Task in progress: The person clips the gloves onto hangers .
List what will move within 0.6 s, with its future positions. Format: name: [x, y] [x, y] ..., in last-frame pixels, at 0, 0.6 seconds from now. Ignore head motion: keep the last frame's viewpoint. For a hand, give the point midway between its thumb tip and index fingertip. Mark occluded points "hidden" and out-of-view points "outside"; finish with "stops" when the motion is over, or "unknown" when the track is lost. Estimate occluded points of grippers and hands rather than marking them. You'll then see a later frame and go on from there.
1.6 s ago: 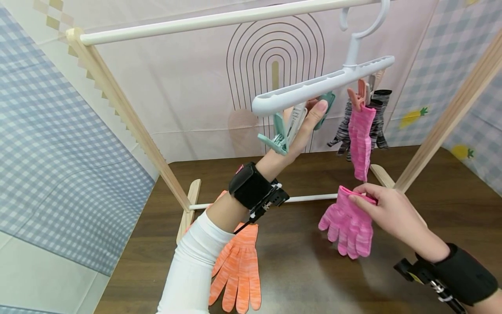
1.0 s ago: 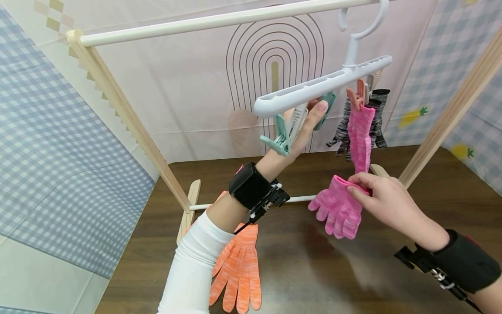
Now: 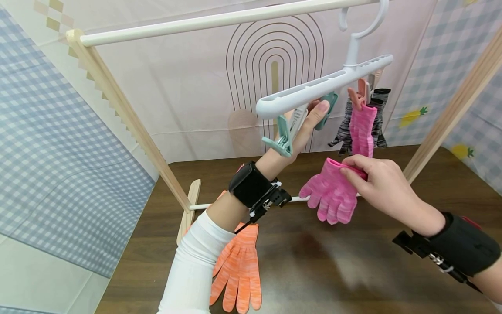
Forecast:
pink knit glove: [332, 190] [325, 179]
right hand: [342, 170] [340, 157]

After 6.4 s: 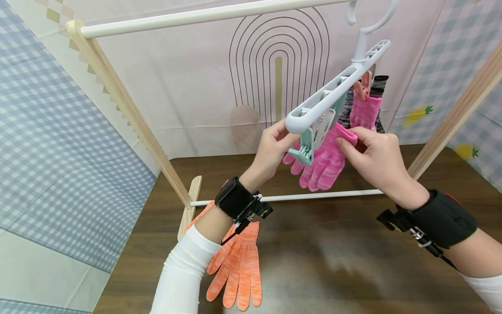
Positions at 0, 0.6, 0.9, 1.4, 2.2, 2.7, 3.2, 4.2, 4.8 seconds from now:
left hand: [303, 127] [295, 147] [290, 153] [282, 168] [266, 190] [258, 199] [254, 209] [250, 219] [248, 223]

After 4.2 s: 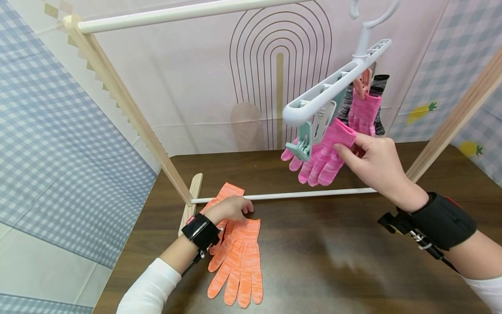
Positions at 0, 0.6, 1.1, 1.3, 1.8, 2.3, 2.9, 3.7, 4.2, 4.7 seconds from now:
orange knit glove: [240, 261] [240, 261] [240, 261] [244, 262] [247, 259] [249, 253] [260, 232] [273, 214] [281, 203] [284, 202]
left hand: [250, 217] [248, 221] [247, 221] [248, 222] [248, 220] [256, 213] [264, 196] [267, 185] [273, 178] [277, 176]

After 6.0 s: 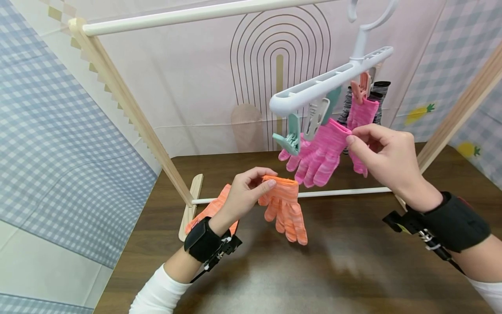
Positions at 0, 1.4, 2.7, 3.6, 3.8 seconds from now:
pink knit glove: [319, 154] [302, 157] stops
right hand: [351, 139] [334, 114] [299, 99] stops

